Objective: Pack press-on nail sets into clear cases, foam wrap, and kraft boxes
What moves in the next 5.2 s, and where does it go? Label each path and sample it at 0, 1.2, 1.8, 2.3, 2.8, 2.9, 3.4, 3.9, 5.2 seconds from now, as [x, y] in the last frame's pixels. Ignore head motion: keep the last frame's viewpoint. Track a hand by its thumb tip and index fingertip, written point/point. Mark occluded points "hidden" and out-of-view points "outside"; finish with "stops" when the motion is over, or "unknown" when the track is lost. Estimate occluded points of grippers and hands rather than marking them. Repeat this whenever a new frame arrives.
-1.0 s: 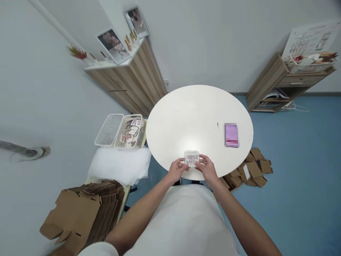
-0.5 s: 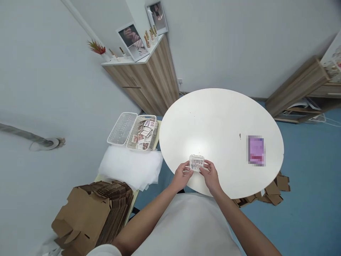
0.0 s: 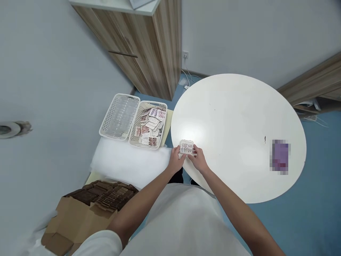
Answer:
clear plastic case of press-on nails: [186, 147] [181, 132] stops
white foam wrap sheet: [137, 164] [137, 164] [137, 164] [137, 164] [137, 164] [137, 164] [135, 165] [139, 161] [142, 182]
left hand: [185, 155]/[180, 146] [179, 141]/[175, 130] [181, 161]/[176, 150] [183, 192]/[178, 183] [151, 210]/[149, 199] [150, 211]/[148, 199] [137, 179]/[135, 173] [137, 163]/[136, 161] [141, 198]/[143, 195]
right hand: [189, 155]/[193, 145] [181, 142]/[189, 130] [194, 164]/[197, 152] [197, 187]/[192, 180] [169, 187]/[168, 179] [165, 192]/[163, 184] [145, 173]/[144, 165] [144, 170]/[137, 162] [146, 178]/[140, 174]

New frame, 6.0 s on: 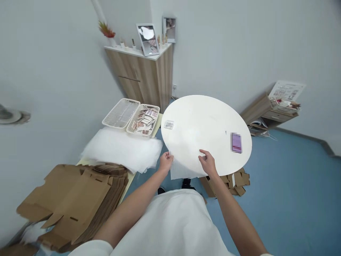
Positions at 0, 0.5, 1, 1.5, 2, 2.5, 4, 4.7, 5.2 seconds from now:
clear plastic case of press-on nails: [169, 124] [169, 124] [169, 124] [169, 124] [169, 124] [169, 125] [204, 150] stops
white foam wrap sheet: [187, 155] [204, 148] [204, 148] [202, 147] [203, 147] [203, 147] [203, 147] [202, 148] [205, 152]
left hand: [173, 156]/[172, 153] [193, 149]/[190, 143] [193, 146]/[189, 139] [197, 151]/[196, 144] [187, 144]/[182, 135] [166, 128]/[162, 124] [198, 154]/[199, 151] [197, 159]/[196, 152] [195, 157]/[199, 157]
right hand: [201, 157]/[200, 151] [218, 153]/[217, 148] [214, 154]/[214, 147] [208, 154]/[208, 148] [202, 147]/[202, 142] [172, 136]/[174, 130] [209, 159]/[206, 154] [207, 162]/[203, 163] [204, 164]/[202, 165]

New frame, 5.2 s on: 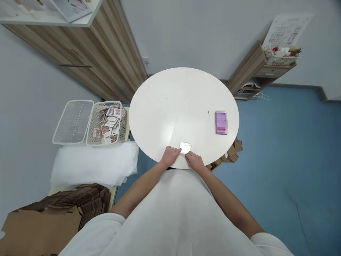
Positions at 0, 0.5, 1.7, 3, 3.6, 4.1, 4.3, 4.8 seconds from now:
white foam wrap sheet: [188, 142] [185, 141] [184, 143] [184, 144] [182, 142] [180, 142] [180, 143] [184, 144]
left hand: [176, 153]/[181, 151] [177, 158]/[179, 155] [180, 159]/[183, 152] [177, 154]/[182, 152] [178, 146]/[180, 142] [175, 142]/[178, 142] [176, 143]/[182, 138] [181, 153]/[184, 143]
right hand: [186, 158]/[186, 158] [188, 160]/[187, 157] [188, 159]/[185, 154] [182, 155]/[183, 147] [186, 146]/[185, 144] [185, 143]/[183, 141] [185, 142]/[183, 140] [191, 151]/[201, 146]

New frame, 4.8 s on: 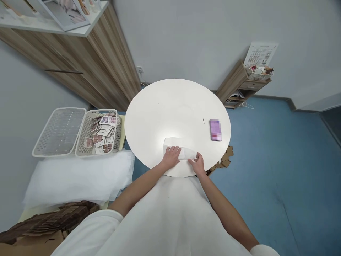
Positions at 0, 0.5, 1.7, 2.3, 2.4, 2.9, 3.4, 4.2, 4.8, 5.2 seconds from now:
white foam wrap sheet: [181, 151] [177, 154] [175, 152] [176, 152] [176, 151] [176, 163] [175, 154] [175, 152] [173, 151] [150, 139]
left hand: [179, 160]/[182, 150] [175, 165]/[180, 154] [175, 160]/[177, 159] [174, 163]/[177, 155] [174, 162]/[177, 155] [178, 175]/[176, 161] [171, 159]/[171, 151] [172, 157]/[168, 154] [169, 158]/[167, 154] [146, 146]/[145, 142]
right hand: [189, 157]/[198, 152] [183, 159]/[184, 156] [179, 159]/[175, 156] [179, 159]/[177, 154] [177, 164]/[175, 154] [178, 174]/[174, 164] [180, 153]/[177, 150] [181, 155]/[181, 153] [180, 155]/[178, 152] [154, 147]/[155, 141]

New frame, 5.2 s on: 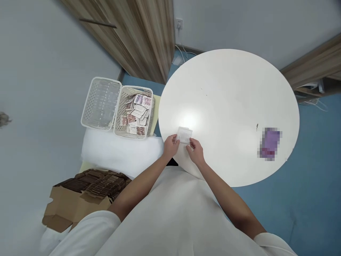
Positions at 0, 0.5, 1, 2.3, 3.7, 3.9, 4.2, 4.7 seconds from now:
white foam wrap sheet: [184, 135] [171, 118] stops
kraft cardboard box blank: [75, 208] [75, 208] [75, 208] [87, 213] [85, 210] [92, 209] [144, 181] [215, 163]
left hand: [179, 140]/[177, 135] [167, 128]/[165, 120] [169, 136]/[165, 127] [88, 236]/[85, 227] [113, 233]/[115, 221] [115, 233]/[103, 224] [136, 204]/[126, 194] unknown
right hand: [188, 146]/[190, 138] [172, 131]/[176, 121] [176, 142]/[184, 127] [104, 201]/[100, 197] [105, 208]/[104, 191] [116, 205]/[112, 189] [182, 191]/[181, 173] [247, 175]/[239, 166]

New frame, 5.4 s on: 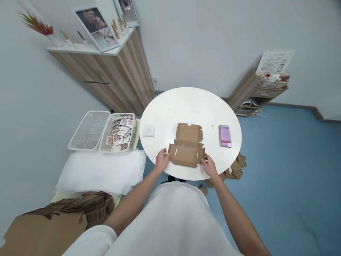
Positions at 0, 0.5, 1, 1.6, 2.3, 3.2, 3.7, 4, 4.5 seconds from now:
kraft cardboard box blank: [188, 146] [188, 144] [187, 145] [186, 140] [182, 151] [178, 154] stops
left hand: [169, 154]/[167, 148] [174, 168]/[175, 154] [175, 165]/[177, 152] [178, 156]/[181, 140] [171, 168]/[164, 149] [166, 163]/[165, 156] [164, 161]/[165, 159] [168, 164]/[165, 154] [172, 173]/[169, 151]
right hand: [202, 158]/[203, 153] [204, 156]/[212, 149] [202, 139]/[206, 137] [199, 138]/[197, 136] [187, 168]/[187, 151] [179, 174]/[182, 154] [178, 179]/[179, 154] [179, 178]/[180, 154] [196, 162]/[202, 157]

